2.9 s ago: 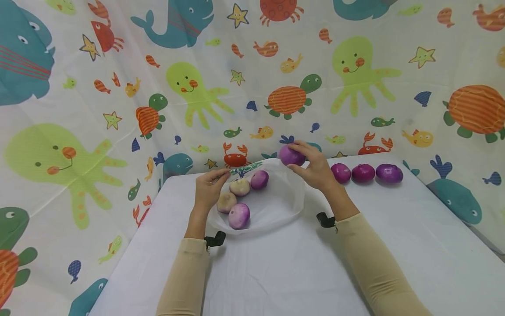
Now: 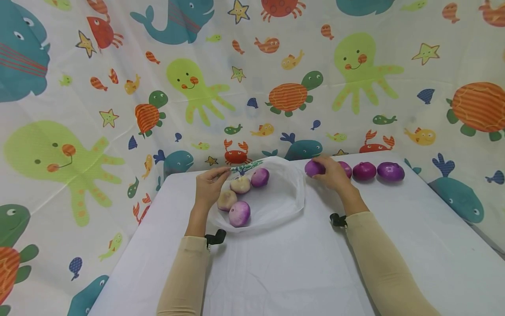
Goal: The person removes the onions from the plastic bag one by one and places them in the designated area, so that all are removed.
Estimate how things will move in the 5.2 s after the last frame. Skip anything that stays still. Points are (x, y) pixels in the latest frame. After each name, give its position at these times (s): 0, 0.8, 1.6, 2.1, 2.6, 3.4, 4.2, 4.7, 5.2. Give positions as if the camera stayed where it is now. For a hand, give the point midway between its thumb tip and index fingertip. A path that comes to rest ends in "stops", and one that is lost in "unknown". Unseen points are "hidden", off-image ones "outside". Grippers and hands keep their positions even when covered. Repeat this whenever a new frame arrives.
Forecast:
right hand: (310, 168) (310, 173) (311, 170) (305, 160) (282, 158) (255, 178) (239, 196) (234, 203) (231, 211)

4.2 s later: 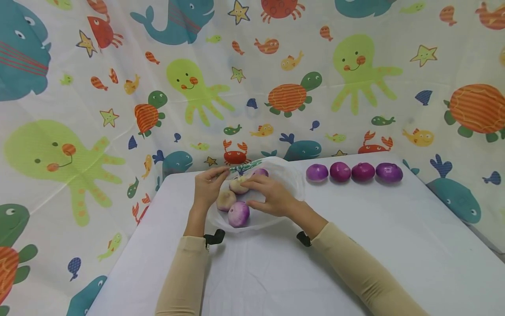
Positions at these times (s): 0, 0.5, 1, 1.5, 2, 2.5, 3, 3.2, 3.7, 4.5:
pale purple and white onion: (238, 214) (238, 214) (238, 214) (239, 215) (244, 210) (245, 197) (250, 189) (253, 187) (258, 176) (281, 153)
right hand: (239, 196) (233, 203) (230, 211) (230, 215) (233, 210) (238, 199) (242, 193) (245, 191) (250, 181) (275, 156)

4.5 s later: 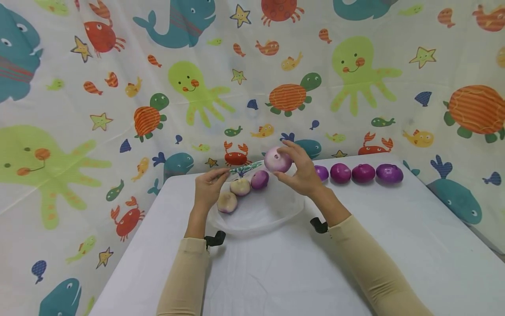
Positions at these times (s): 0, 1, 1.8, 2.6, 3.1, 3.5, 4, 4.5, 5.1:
pale purple and white onion: (277, 160) (308, 152) (328, 156) (350, 156) (369, 158) (380, 162) (388, 170) (393, 183) (398, 188)
right hand: (272, 162) (302, 153) (320, 154) (343, 154) (362, 155) (372, 159) (381, 169) (386, 180) (391, 185)

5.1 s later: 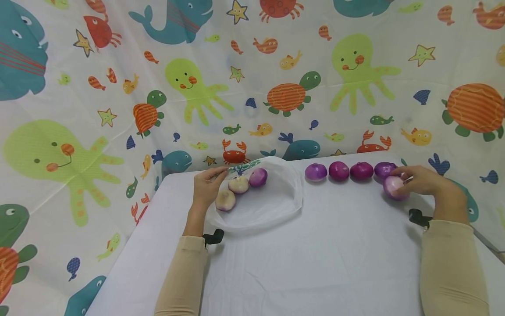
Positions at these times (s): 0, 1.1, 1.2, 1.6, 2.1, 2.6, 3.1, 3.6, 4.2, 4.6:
right hand: (389, 185) (385, 176) (380, 174) (358, 161) (328, 155) (308, 162) (291, 169) (272, 185) (259, 190) (252, 189)

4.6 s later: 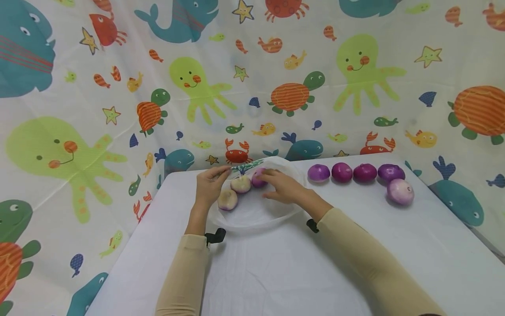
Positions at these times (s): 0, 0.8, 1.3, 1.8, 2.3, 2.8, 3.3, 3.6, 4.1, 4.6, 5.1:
pinkish purple onion: (260, 178) (260, 178) (258, 179) (260, 182) (259, 184) (259, 186) (258, 188) stops

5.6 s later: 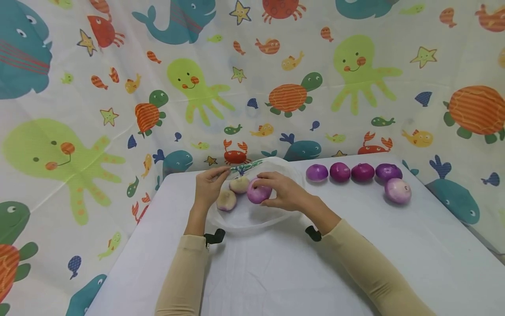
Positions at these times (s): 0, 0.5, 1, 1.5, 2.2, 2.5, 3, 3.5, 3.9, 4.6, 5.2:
pinkish purple onion: (259, 190) (266, 186) (274, 175) (282, 167) (301, 161) (307, 159) (321, 160) (339, 166) (346, 172) (360, 181) (365, 186)
right hand: (253, 197) (260, 193) (268, 181) (277, 171) (295, 163) (302, 161) (314, 161) (332, 167) (339, 172) (349, 181) (354, 184)

